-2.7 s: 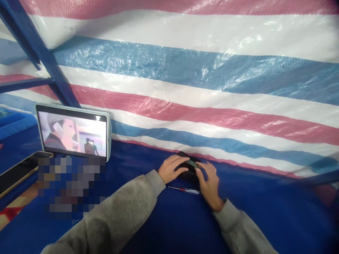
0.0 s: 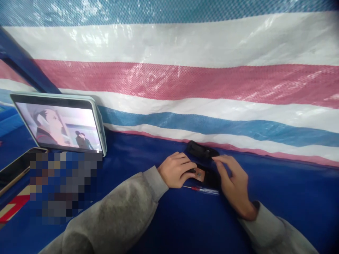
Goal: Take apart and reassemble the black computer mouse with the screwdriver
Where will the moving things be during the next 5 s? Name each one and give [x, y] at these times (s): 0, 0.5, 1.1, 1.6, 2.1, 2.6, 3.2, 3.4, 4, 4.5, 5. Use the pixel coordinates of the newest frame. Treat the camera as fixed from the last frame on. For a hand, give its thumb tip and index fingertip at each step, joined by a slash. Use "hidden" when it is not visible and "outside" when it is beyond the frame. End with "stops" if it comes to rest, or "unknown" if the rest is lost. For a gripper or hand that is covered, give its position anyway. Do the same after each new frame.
black mouse body with circuit board: [201, 176] [203, 175] [203, 175] [202, 173] [201, 172] [203, 173] [201, 178] [200, 176] [199, 174] [199, 165] [198, 167]
black mouse top shell: [202, 152] [202, 152] [202, 152] [203, 153] [210, 151] [204, 162] [202, 168] [201, 168] [200, 168] [202, 158] hidden
left hand: [198, 174]/[196, 168] [198, 172]/[197, 165] [199, 176]/[199, 166] [195, 172]/[194, 166] [197, 168]/[197, 152] [199, 171]/[202, 154] [195, 183]/[200, 149] [192, 178]/[199, 150] [193, 177]/[200, 152] [193, 162]/[194, 149] [198, 174]/[201, 160]
right hand: [219, 163]/[213, 160] [219, 163]/[213, 160] [220, 162]/[213, 159] [215, 159]/[209, 151] [220, 158]/[221, 153] [217, 159]/[214, 159] [206, 177]/[205, 158] [203, 177]/[201, 158] [202, 177]/[196, 161] [208, 169]/[205, 155] [217, 165]/[213, 168]

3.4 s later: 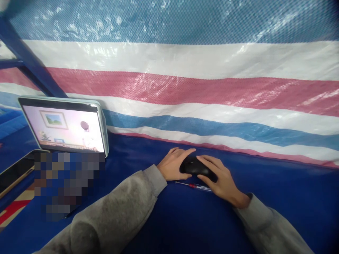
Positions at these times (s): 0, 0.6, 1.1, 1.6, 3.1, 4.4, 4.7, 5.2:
black mouse body with circuit board: [197, 174] [197, 172] [197, 164] [195, 166] [193, 166] [191, 165] [194, 165] [196, 164]
black mouse top shell: [198, 167] [197, 167] [199, 157] hidden hidden hidden hidden hidden
small screwdriver with clear and red handle: [197, 186] [197, 186] [197, 186] [197, 186] [205, 148] [216, 145] [221, 143] [224, 149]
left hand: [190, 177]/[197, 150] [191, 176]/[197, 152] [191, 161]/[192, 149] [195, 172]/[198, 159] [187, 151]/[186, 150] [180, 165]/[195, 151] [184, 168]/[197, 153] [195, 170]/[199, 157]
right hand: [200, 175]/[198, 158] [199, 175]/[194, 160] [204, 168]/[202, 155] [212, 163]/[209, 166] [213, 147]/[211, 145] [223, 140]/[222, 142] [229, 138]/[228, 140] [226, 141]/[227, 147]

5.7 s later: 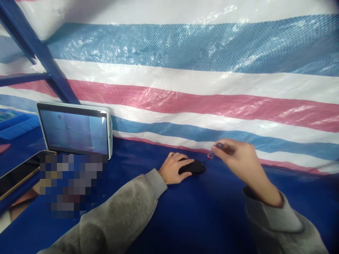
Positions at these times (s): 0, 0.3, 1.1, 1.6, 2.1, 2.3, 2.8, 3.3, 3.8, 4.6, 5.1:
black mouse body with circuit board: [193, 167] [194, 167] [195, 168] [197, 169] [198, 170] [200, 171] [199, 170] [198, 169] [199, 169] hidden hidden
small screwdriver with clear and red handle: [213, 153] [213, 154] [212, 158] [214, 159] [215, 159] [219, 161] [217, 160] stops
left hand: [192, 174]/[196, 161] [192, 175]/[195, 161] [194, 174]/[196, 163] [194, 177]/[197, 165] [197, 178]/[198, 165] [198, 180]/[201, 166] [198, 178]/[199, 165] stops
right hand: [214, 147]/[216, 153] [214, 147]/[216, 154] [213, 150]/[210, 152] [215, 152]/[212, 154] [215, 151]/[213, 156] [218, 153]/[219, 158] [219, 153]/[214, 152] [219, 152]/[212, 149] [218, 152]/[213, 150] [222, 155]/[215, 156] [214, 153]/[213, 155]

